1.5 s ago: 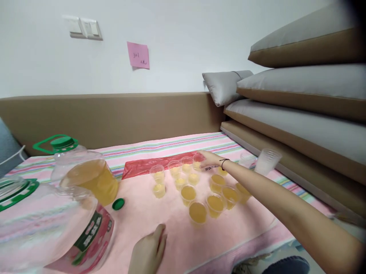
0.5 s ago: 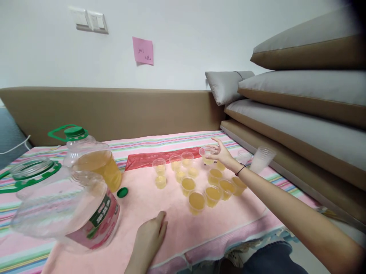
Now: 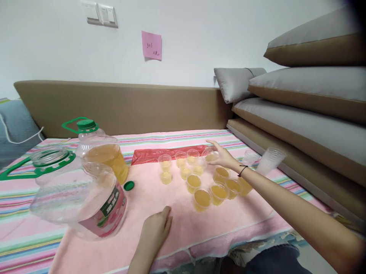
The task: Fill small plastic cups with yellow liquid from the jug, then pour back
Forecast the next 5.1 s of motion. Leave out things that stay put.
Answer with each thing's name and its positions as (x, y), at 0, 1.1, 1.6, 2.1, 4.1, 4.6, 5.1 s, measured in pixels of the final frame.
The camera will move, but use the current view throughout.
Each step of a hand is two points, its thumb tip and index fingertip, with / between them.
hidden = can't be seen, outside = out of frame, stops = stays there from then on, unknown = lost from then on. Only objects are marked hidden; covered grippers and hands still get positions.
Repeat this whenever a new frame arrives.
small clear plastic cup: (210, 158) (201, 162) (199, 164) (198, 164) (253, 145) (250, 151) (248, 154)
right hand: (209, 162)/(206, 141) (209, 162)/(190, 154) (209, 160)/(190, 160) (211, 161)/(191, 160) (251, 146)/(251, 135) (249, 149)/(249, 142) (250, 155)/(244, 146)

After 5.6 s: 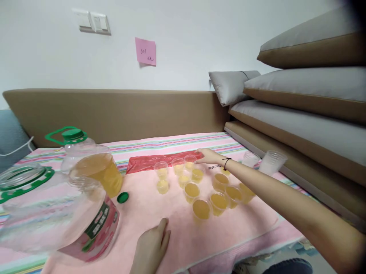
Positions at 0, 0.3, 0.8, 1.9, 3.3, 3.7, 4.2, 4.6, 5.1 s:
small clear plastic cup: (190, 162) (190, 162) (206, 157) (206, 164) (203, 164) (204, 162) (205, 159) (199, 154) (191, 165)
left hand: (166, 229)/(168, 224) (166, 232)/(168, 229) (166, 232)/(168, 227) (167, 232)/(168, 227) (167, 235)/(168, 229) (166, 236)/(168, 229) (166, 237)/(168, 229) (166, 237)/(168, 228) (166, 240)/(168, 232)
right hand: (196, 163)/(194, 156) (189, 167)/(186, 155) (204, 158)/(204, 143) (210, 170)/(198, 155) (208, 167)/(191, 158) (206, 168)/(194, 150) (203, 163)/(204, 139) (196, 159)/(202, 136) (195, 169)/(179, 154)

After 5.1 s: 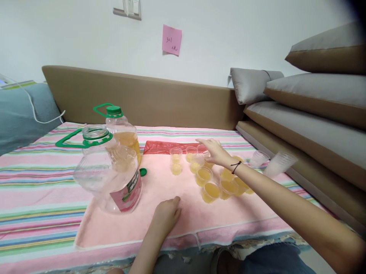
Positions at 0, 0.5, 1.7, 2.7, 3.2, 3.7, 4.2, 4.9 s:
small clear plastic cup: (203, 152) (197, 160) (199, 162) (268, 140) (259, 153) (259, 155) stops
small clear plastic cup: (191, 153) (191, 153) (191, 153) (191, 153) (191, 153) (191, 153) (189, 154) (210, 143)
right hand: (208, 156)/(196, 140) (206, 154)/(188, 152) (208, 157)/(189, 156) (262, 139)/(269, 124) (257, 152)/(256, 139) (223, 145)/(222, 135) (187, 156)/(189, 149) (211, 140)/(219, 127)

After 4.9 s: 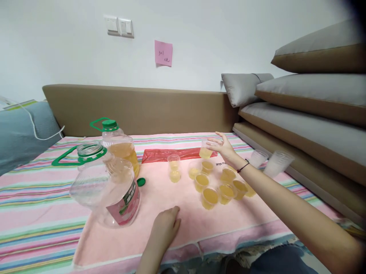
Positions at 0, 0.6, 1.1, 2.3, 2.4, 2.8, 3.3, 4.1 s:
small clear plastic cup: (206, 148) (208, 159) (207, 162) (203, 163) (202, 163) (201, 165) (200, 169) (201, 170)
right hand: (207, 146)/(215, 132) (205, 161)/(210, 139) (206, 164)/(203, 143) (206, 165)/(194, 148) (206, 165)/(193, 149) (204, 162)/(187, 154) (202, 162)/(182, 162) (207, 165)/(183, 165)

